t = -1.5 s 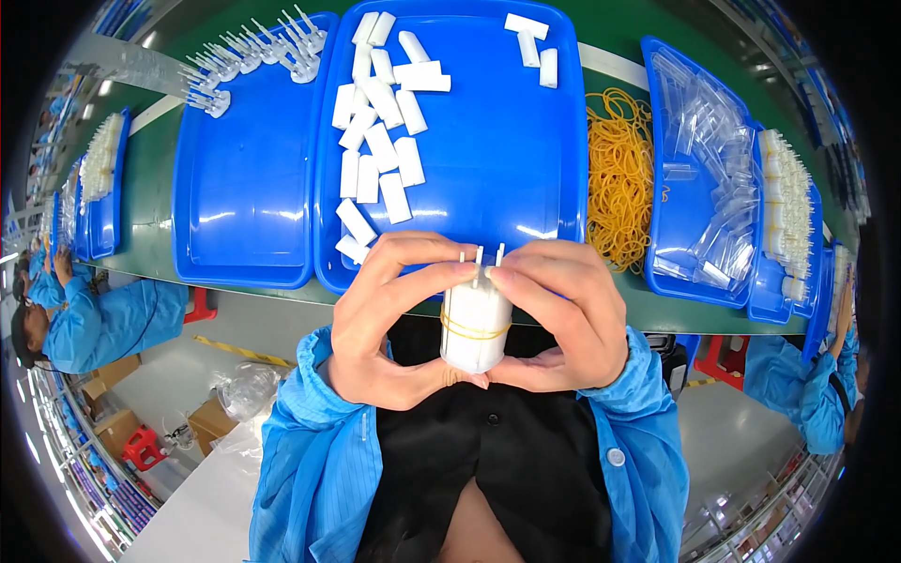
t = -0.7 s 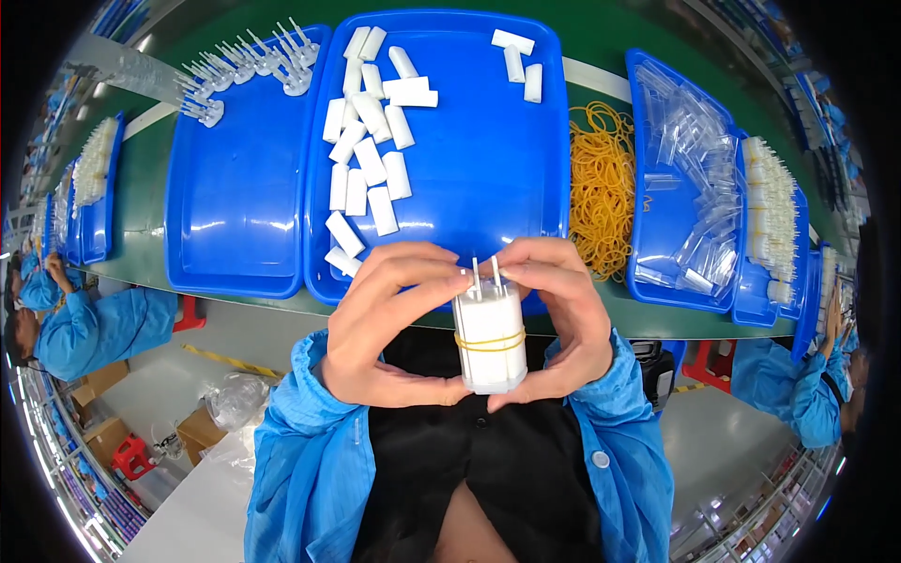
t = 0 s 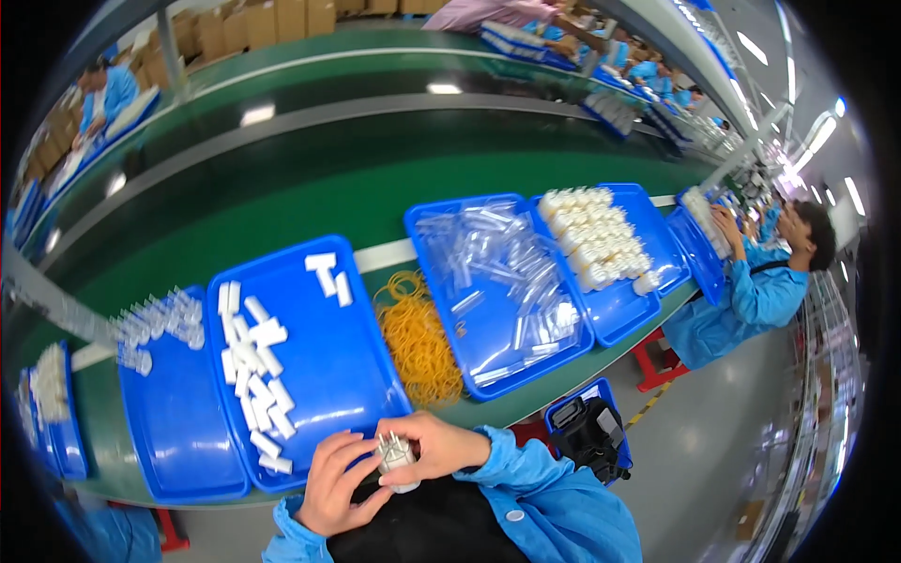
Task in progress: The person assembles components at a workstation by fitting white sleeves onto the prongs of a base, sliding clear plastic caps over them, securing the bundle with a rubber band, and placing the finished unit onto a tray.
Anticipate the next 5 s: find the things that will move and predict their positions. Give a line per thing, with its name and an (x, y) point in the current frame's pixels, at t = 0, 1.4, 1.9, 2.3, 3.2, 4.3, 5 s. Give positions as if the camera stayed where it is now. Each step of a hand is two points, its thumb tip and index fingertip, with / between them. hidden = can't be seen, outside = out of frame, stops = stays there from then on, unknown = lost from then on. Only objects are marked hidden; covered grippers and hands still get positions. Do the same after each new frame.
rubber-banded white bundle: (397, 462) (639, 277) (639, 279) (639, 278) (639, 278) (639, 278) hidden
left hand: (389, 487)/(377, 457) (311, 418)/(313, 400) (305, 424)/(302, 408) (283, 430)/(286, 415) (277, 433)/(279, 419) (285, 430)/(286, 416) (180, 421)/(171, 415)
right hand: (389, 482)/(383, 452) (629, 280)/(648, 276) (629, 289)/(649, 281) (597, 287)/(604, 292) (602, 280)/(614, 274) (605, 273)/(621, 270) (621, 280)/(618, 284)

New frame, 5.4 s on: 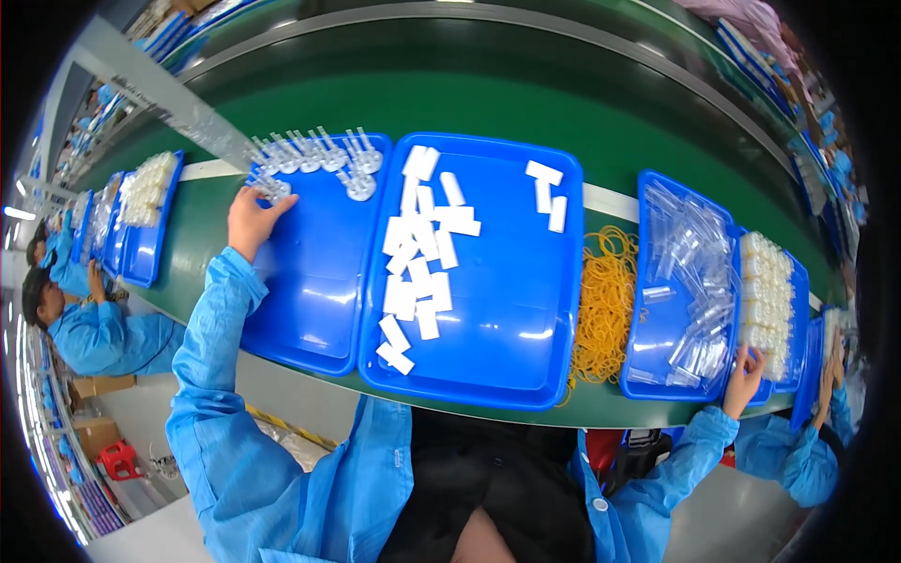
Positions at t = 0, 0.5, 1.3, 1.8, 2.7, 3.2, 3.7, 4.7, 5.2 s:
pronged plastic base: (273, 189) (307, 326) (404, 383) (419, 375) (460, 375) (459, 374) (459, 374) (460, 376) (442, 370)
white sleeve: (543, 173) (543, 173) (538, 186) (534, 197) (546, 373) (545, 382) (546, 384) (501, 385) (468, 384)
left hand: (285, 198)/(264, 197) (313, 356)/(313, 301) (384, 392)/(400, 347) (394, 385)/(401, 341) (452, 413)/(448, 353) (454, 403)/(451, 354) (454, 398)/(453, 354) (464, 403)/(460, 356) (444, 398)/(448, 355)
right hand: (746, 348)/(751, 347) (763, 350)/(774, 349) (534, 207)/(540, 185) (540, 208)/(544, 187) (563, 373)/(561, 356) (566, 370)/(552, 365) (567, 369)/(552, 367) (521, 391)/(535, 369) (554, 318)/(575, 300)

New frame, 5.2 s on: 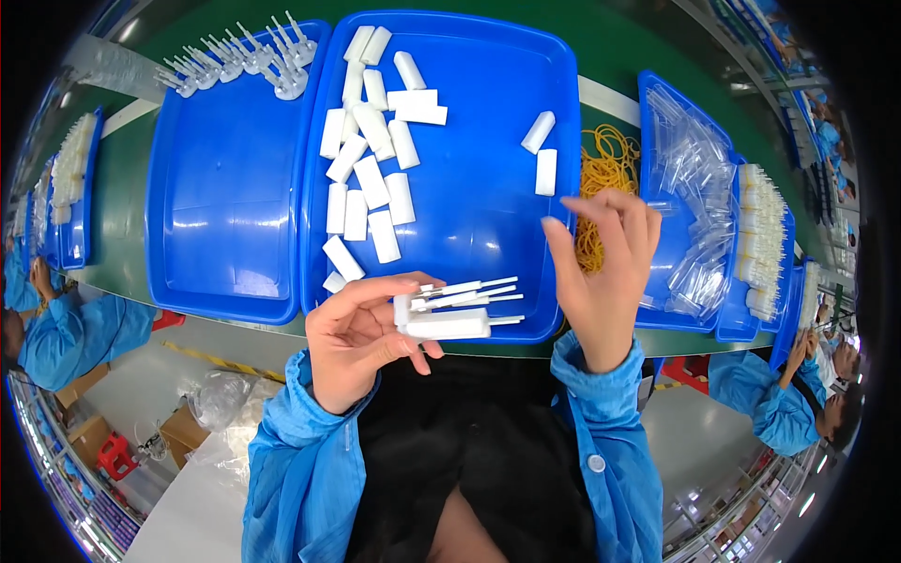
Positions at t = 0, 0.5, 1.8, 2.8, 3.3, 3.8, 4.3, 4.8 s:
pronged plastic base: (412, 312) (418, 319) (419, 322) (430, 332) (393, 311) (392, 308) (430, 321) (439, 325)
white sleeve: (449, 325) (447, 346) (459, 323) (445, 324) (438, 325) (435, 309) (472, 301) (479, 299)
white sleeve: (546, 172) (527, 160) (528, 312) (468, 336) (418, 331) (424, 317) (477, 335) (487, 327)
white sleeve: (538, 131) (538, 131) (538, 131) (538, 131) (527, 125) (555, 206) (564, 313) (568, 303)
left hand: (418, 344)/(417, 285) (401, 337)/(411, 299) (427, 348)/(416, 293) (438, 363)/(423, 302) (390, 346)/(390, 289) (394, 333)/(397, 279) (427, 344)/(427, 291) (444, 351)/(439, 300)
right hand: (551, 230)/(578, 208) (530, 176)/(561, 170) (554, 299)/(535, 285) (494, 341)/(509, 311) (554, 154)/(554, 124) (567, 219)/(576, 199) (587, 297)/(575, 281) (588, 292)/(575, 278)

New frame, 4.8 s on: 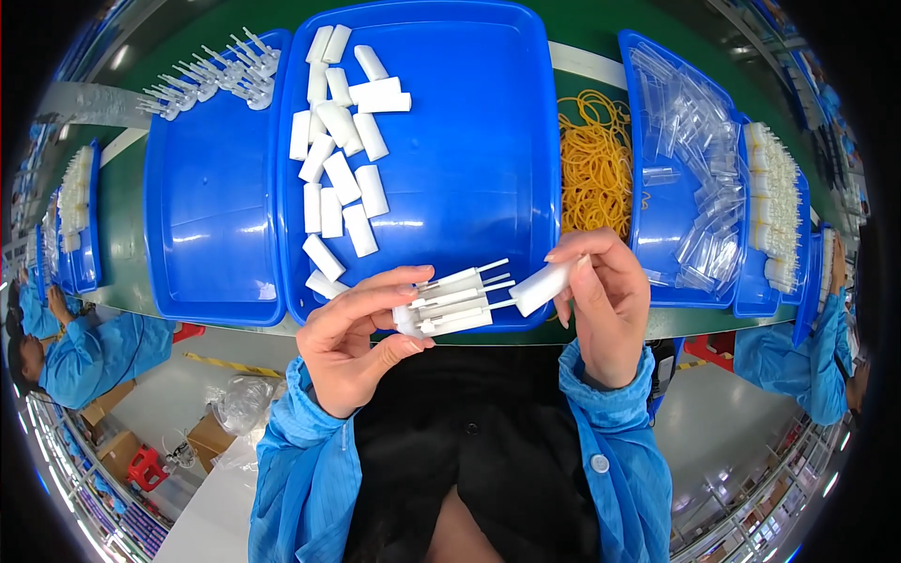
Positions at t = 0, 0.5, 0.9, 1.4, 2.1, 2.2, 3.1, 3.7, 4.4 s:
pronged plastic base: (412, 317) (415, 321) (414, 317) (343, 344) (333, 320) (366, 319) (424, 313) stops
white sleeve: (545, 286) (488, 309) (453, 325) (360, 365) (358, 329) (401, 331) (468, 322) (459, 329) hidden
white sleeve: (372, 190) (372, 190) (372, 190) (372, 190) (483, 245) (530, 304) (555, 290) (513, 309) (462, 312)
left hand: (421, 344)/(410, 291) (427, 349)/(416, 294) (424, 352)/(413, 297) (354, 375)/(344, 302) (352, 353)/(335, 298) (381, 353)/(365, 298) (433, 349)/(425, 307) (440, 360)/(431, 318) (431, 339)/(426, 289)
right hand: (572, 271)/(557, 257) (513, 304)/(512, 282) (494, 321)/(506, 298) (430, 232)/(436, 195) (494, 244)/(512, 235) (544, 261)/(563, 264) (587, 227)/(588, 262) (541, 256)/(556, 280) (499, 303)/(510, 288)

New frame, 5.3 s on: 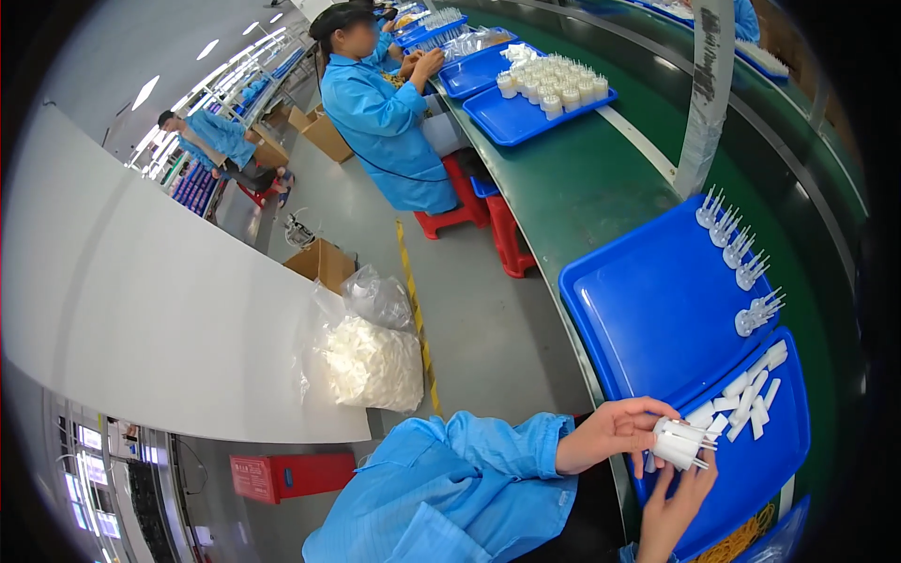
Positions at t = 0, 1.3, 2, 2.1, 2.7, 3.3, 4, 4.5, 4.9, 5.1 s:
pronged plastic base: (663, 438) (679, 506) (672, 515) (669, 517) (667, 520) (670, 517) (666, 517) (669, 494) (673, 507) (677, 509)
white sleeve: (677, 450) (688, 532) (677, 540) (674, 543) (674, 542) hidden hidden hidden hidden hidden
white sleeve: hidden outside outside outside (684, 558) (689, 544) (672, 536) (660, 516) (663, 529) (668, 531)
left hand: (654, 438)/(676, 410) (665, 514)/(694, 496) (652, 531)/(677, 512) (647, 534)/(674, 516) (642, 541)/(671, 522) (648, 538)/(680, 515) (643, 540)/(675, 520) (651, 509)/(679, 483) (655, 523)/(681, 496) (660, 523)/(684, 500)
right hand: (676, 462)/(695, 440) outside (713, 561)/outside (717, 557)/outside (706, 550)/(690, 562) (707, 552)/(705, 541) (670, 548)/(689, 545) outside outside outside

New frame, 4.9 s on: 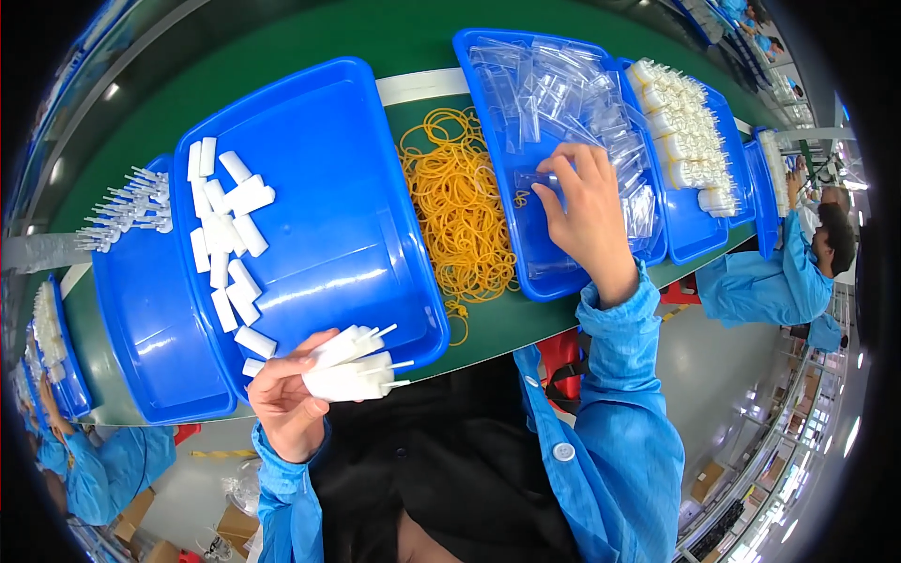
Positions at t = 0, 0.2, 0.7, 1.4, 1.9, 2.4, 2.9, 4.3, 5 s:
pronged plastic base: (315, 373) (314, 372) (305, 381) (293, 382) (283, 384) (273, 382) (265, 382) (311, 403) (326, 401)
white sleeve: (346, 386) (347, 383) (342, 386) (326, 384) (312, 389) (305, 388) (298, 388) (345, 401) (360, 400)
clear plastic cap: (534, 179) (541, 183) (454, 333) (353, 370) (344, 380) (325, 386) (316, 388) (356, 390) (353, 402)
left hand: (325, 409)/(305, 357) (323, 406)/(307, 356) (322, 408)/(301, 368) (326, 412)/(300, 375) (335, 409)/(316, 387) (330, 401)/(306, 384) (327, 392)/(301, 382) (330, 425)/(307, 382) (347, 418)/(325, 376)
right hand: (546, 188)/(550, 169) (550, 198)/(556, 180) (513, 291)/(484, 300) (383, 364)/(375, 344) (360, 380)/(356, 361) (360, 371)/(350, 365) (354, 373)/(344, 365) (395, 382)/(384, 358) (386, 403)/(380, 374)

